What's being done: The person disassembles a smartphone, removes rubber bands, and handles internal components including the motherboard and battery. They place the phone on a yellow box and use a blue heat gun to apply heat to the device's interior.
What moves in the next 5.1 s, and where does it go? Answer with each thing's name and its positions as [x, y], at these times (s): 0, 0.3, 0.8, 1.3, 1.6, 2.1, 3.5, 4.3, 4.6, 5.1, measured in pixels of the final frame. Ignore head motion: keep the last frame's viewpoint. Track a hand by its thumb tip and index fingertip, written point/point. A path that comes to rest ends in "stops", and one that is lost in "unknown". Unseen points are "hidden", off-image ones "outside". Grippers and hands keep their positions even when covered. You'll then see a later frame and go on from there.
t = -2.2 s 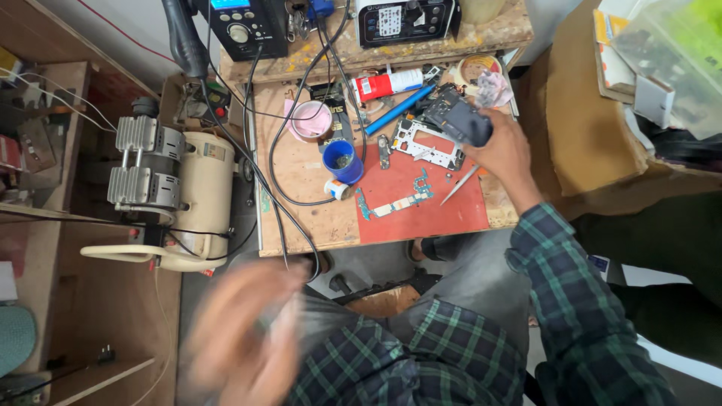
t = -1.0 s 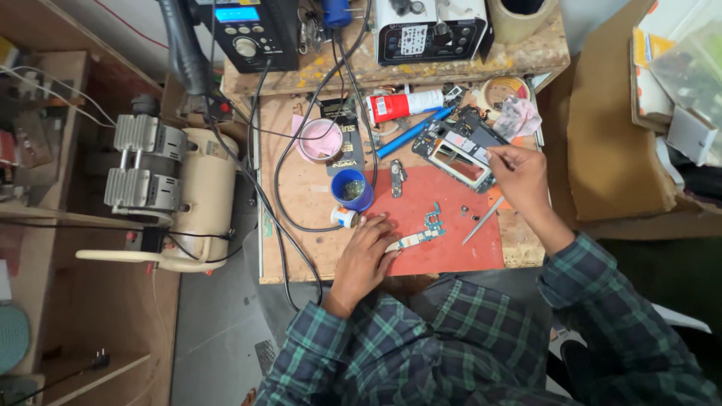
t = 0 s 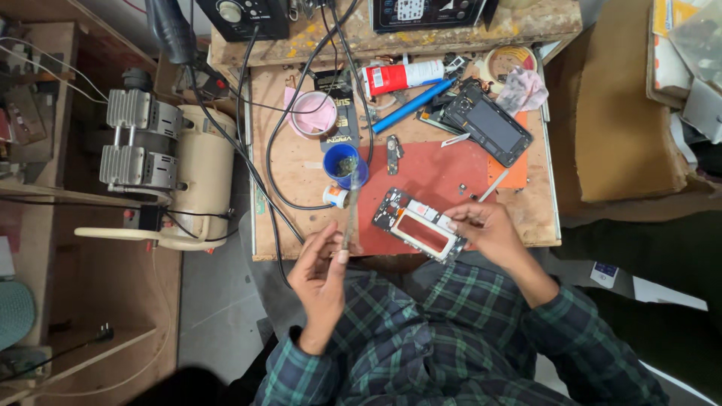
black phone back housing: [487, 123] [487, 123] [487, 123] [486, 124] [507, 133] [513, 146] stops
phone mid-frame with cutout: [420, 226] [405, 225] [406, 220] [406, 220] [406, 220] [406, 220] [406, 220] [406, 228] [408, 229] [410, 236]
blue phone motherboard: [351, 212] [338, 237] [375, 244] [379, 248] [367, 247] [394, 224] [411, 232] [443, 212] [447, 195] [419, 219]
left hand: [343, 251]/[332, 224] [341, 256]/[341, 238] [385, 265]/[383, 255] [387, 267]/[385, 259] [377, 267]/[374, 257] [400, 243]/[394, 242] [405, 242]/[403, 239] [390, 239]/[363, 210] [390, 236]/[364, 219] [390, 238]/[365, 227]
right hand: [453, 224]/[446, 215] [432, 225]/[430, 214] [488, 190]/[468, 176] [488, 162]/[498, 133] [502, 165]/[520, 133] [434, 249]/[429, 234] [440, 252]/[420, 251] [451, 234]/[446, 217] [458, 220]/[456, 197] [447, 235]/[443, 215]

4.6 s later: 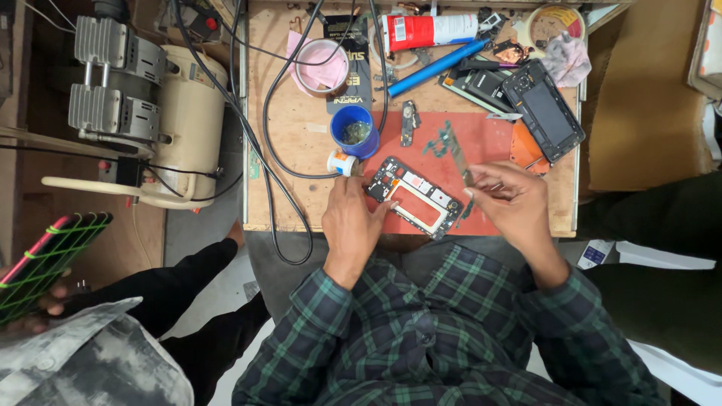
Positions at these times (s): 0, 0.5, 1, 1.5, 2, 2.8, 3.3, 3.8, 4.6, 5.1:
phone mid-frame with cutout: [415, 198] [416, 206] [417, 207] [416, 209] [418, 211] [418, 211] [419, 212] [418, 212] [421, 211] [425, 218]
blue phone motherboard: [459, 164] [425, 188] [426, 187] [425, 187] [428, 190] [430, 190] [425, 194] [424, 196] [426, 195] [429, 204]
left hand: [393, 204]/[366, 183] [393, 206]/[366, 192] [394, 208]/[366, 194] [395, 209]/[368, 196] [394, 211]/[368, 198] [395, 209]/[369, 198] [392, 209]/[366, 195] [386, 206]/[370, 198] [382, 203]/[373, 197] [389, 195]/[385, 194]
right hand: [470, 192]/[471, 166] [456, 208]/[454, 185] [453, 210]/[453, 188] [454, 210]/[452, 190] [457, 212]/[457, 193] [458, 211]/[459, 192] [451, 213]/[456, 198] [447, 213]/[453, 200] [448, 215]/[450, 199] [495, 198]/[502, 170]

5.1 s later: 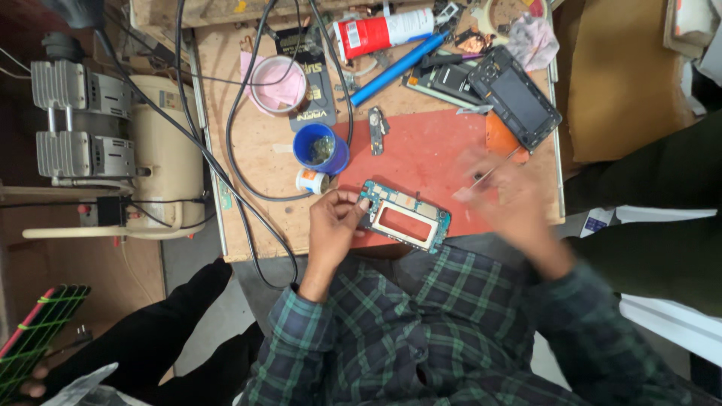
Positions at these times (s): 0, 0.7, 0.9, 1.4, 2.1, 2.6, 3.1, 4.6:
black phone back housing: [516, 98] [539, 77] [577, 64] [431, 166] [421, 162] [421, 162] [417, 186] outside
phone mid-frame with cutout: [404, 219] [399, 225] [398, 225] [397, 234] [391, 228] [395, 204] [412, 174] outside
blue phone motherboard: [407, 203] [405, 209] [404, 210] [405, 220] [398, 213] [397, 186] [384, 147] hidden
flat phone panel with battery: [447, 81] [447, 81] [447, 81] [447, 81] [438, 60] [445, 73] [421, 159] outside
left hand: [366, 200]/[363, 199] [361, 202]/[362, 200] [360, 203]/[361, 199] [362, 202]/[363, 201] [357, 198]/[359, 197] [352, 192]/[351, 185] [382, 163]/[367, 145] [358, 175]/[363, 164]
right hand: [469, 191]/[472, 162] [539, 122]/[577, 78] [616, 108]/[569, 94] [454, 206]/[454, 158] [455, 89]/[456, 44] [477, 95]/[469, 71] [453, 185]/[433, 157] outside

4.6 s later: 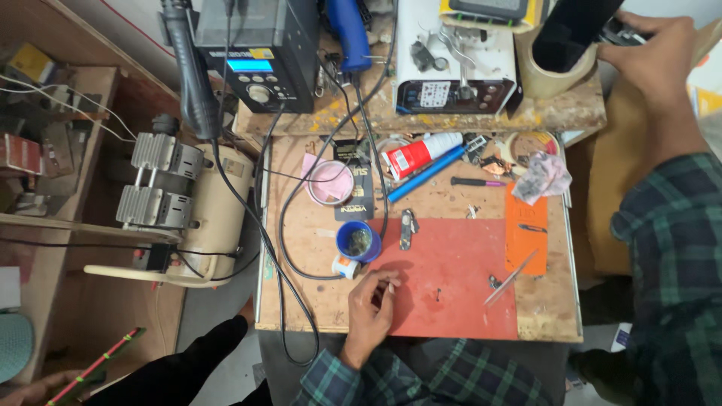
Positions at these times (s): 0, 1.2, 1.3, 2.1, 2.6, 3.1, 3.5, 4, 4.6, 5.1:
red phone wrapped in green bands: [97, 365] [97, 365] [97, 365] [245, 309] [328, 332] [355, 330] [347, 339] [343, 345] [392, 303] [388, 304]
blue plastic cup: [359, 241] [353, 232] [327, 221] [297, 218] stops
small white jar: [346, 266] [346, 266] [346, 266] [349, 249] [342, 242] stops
metal tweezers: [511, 277] [511, 277] [511, 277] [511, 277] [511, 277] [516, 278] [541, 269] stops
small camera module: [494, 282] [494, 282] [494, 282] [494, 282] [494, 282] [494, 282] [501, 297] [495, 301] hidden hidden
left hand: [389, 284]/[395, 275] [363, 244]/[310, 212] [338, 234]/[286, 207] [191, 367]/[219, 279] [279, 343]/[336, 283] [317, 319]/[384, 285] [319, 328]/[377, 295] [315, 335]/[369, 303] [369, 281]/[416, 267] [363, 279]/[413, 268]

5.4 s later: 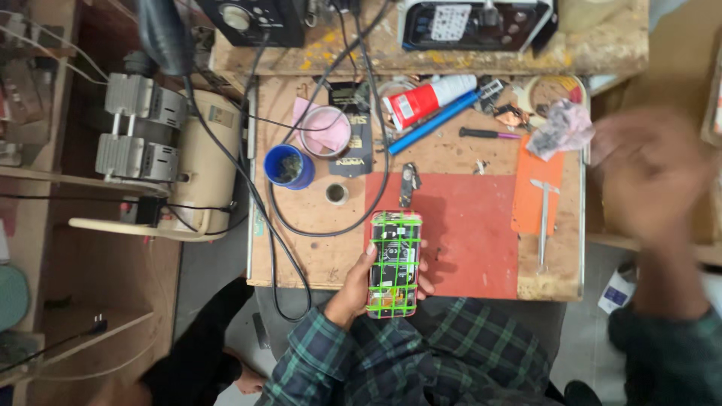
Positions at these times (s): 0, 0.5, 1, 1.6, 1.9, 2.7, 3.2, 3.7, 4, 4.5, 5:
red phone wrapped in green bands: [394, 265] [411, 359] [363, 365] [339, 359] [336, 354] [291, 342] [265, 343] [234, 367] [322, 324] [435, 273] [427, 267]
small black speaker module: [408, 185] [408, 185] [408, 185] [408, 185] [403, 174] [458, 151] stops
left hand: [370, 240]/[424, 239] [425, 327]/[444, 367] [343, 395]/[369, 374] [321, 391]/[348, 351] [319, 383]/[349, 343] [271, 370]/[305, 329] [242, 375]/[282, 324] [218, 398]/[252, 342] [315, 352]/[331, 321] [414, 274]/[429, 245] [394, 263]/[395, 222]
right hand: [597, 166]/[628, 129] [448, 369]/[430, 317] [440, 280]/[428, 265] [447, 232]/[438, 215] [404, 240]/[391, 197] [364, 299]/[373, 265] [363, 401]/[327, 367] [579, 384]/[560, 377] [589, 325]/[605, 299] [466, 271]/[458, 250] [442, 304]/[448, 242]

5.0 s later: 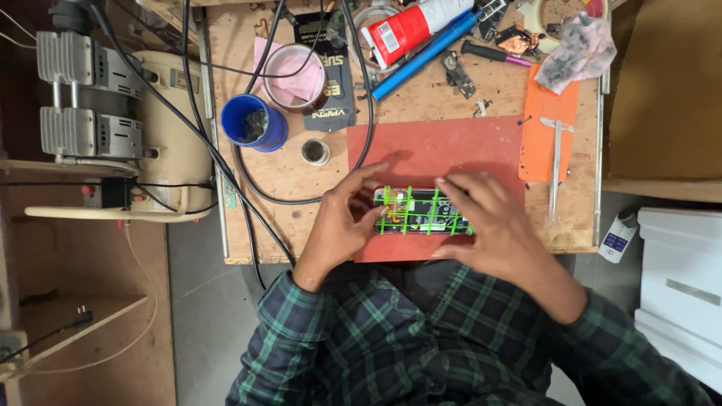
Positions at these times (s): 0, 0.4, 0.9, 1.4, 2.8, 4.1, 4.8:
red phone wrapped in green bands: [422, 211] [439, 196] [435, 202] [451, 187] [460, 201] [511, 159] [464, 211]
green rubber band: hidden hidden [397, 197] [441, 239] [415, 139] [312, 172] [315, 175]
left hand: [385, 210]/[384, 164] [392, 204]/[398, 186] [387, 206]/[392, 206] [431, 235]/[422, 238] [431, 160]/[432, 158] [323, 185]/[317, 178] [438, 185]/[438, 156]
right hand: [440, 250]/[445, 180] [435, 236]/[458, 171] [432, 244]/[454, 177] [440, 239]/[466, 169] [488, 235]/[440, 209] [518, 185]/[483, 161] [484, 216]/[447, 223]

